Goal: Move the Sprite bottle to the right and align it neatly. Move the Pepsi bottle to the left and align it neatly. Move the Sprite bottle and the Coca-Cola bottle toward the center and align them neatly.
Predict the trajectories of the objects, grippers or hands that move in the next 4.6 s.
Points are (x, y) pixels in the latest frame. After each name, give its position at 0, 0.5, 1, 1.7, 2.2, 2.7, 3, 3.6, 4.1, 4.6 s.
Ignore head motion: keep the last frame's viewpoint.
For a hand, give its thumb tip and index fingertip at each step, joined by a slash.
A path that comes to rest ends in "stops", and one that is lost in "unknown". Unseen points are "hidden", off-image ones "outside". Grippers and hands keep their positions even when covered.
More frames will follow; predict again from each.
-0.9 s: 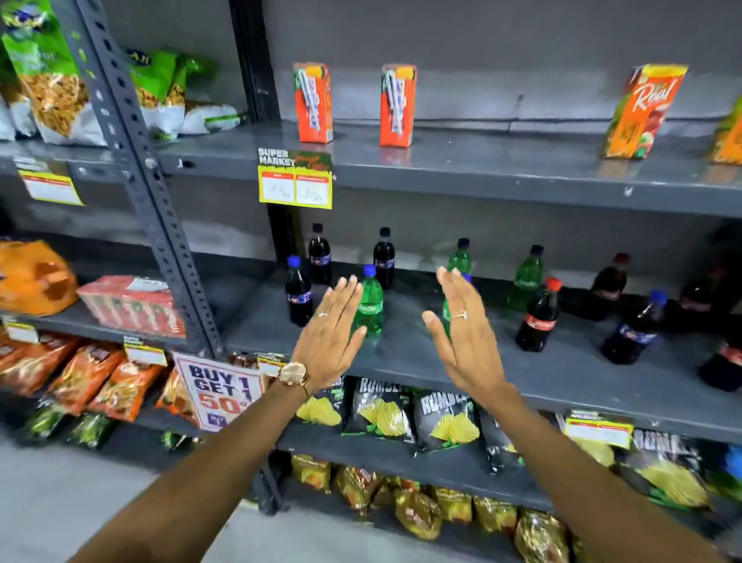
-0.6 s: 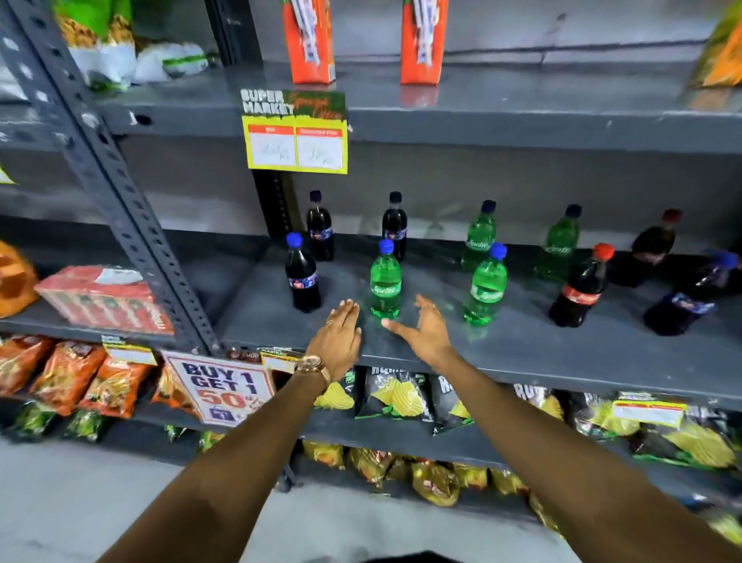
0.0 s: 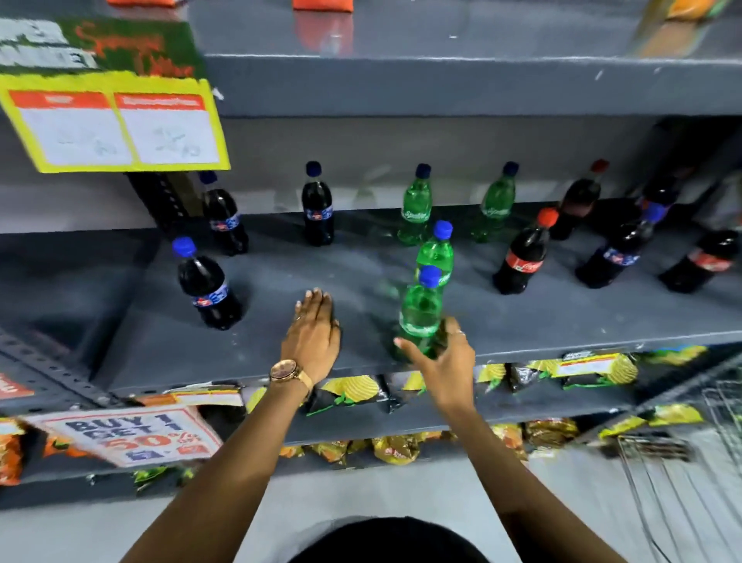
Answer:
green Sprite bottle: (421, 313) (478, 257) (478, 257) (478, 257) (478, 257) (478, 257) (478, 257) (478, 257) (513, 265) (538, 258)
Pepsi bottle with blue cap: (618, 250) (618, 250) (618, 250) (546, 307) (342, 288) (333, 273) stops
Coca-Cola bottle with red cap: (525, 255) (525, 255) (525, 255) (525, 255) (525, 255) (525, 255) (525, 255) (531, 256) (618, 265) (630, 253)
left hand: (333, 320)/(325, 294) (362, 307)/(348, 284) (362, 307)/(349, 283) (358, 314)/(342, 290) (305, 317)/(292, 295) (303, 320)/(293, 293) (300, 318)/(291, 293) (507, 298)/(457, 286) (527, 289)/(492, 292) (562, 277)/(514, 284)
right hand: (395, 341)/(422, 320) (457, 281)/(478, 267) (594, 270)/(651, 273) (514, 331)/(539, 319) (317, 315)/(343, 293) (305, 300)/(336, 284) (312, 303)/(345, 276) (506, 285)/(523, 261) (589, 291)/(602, 273) (601, 280)/(617, 263)

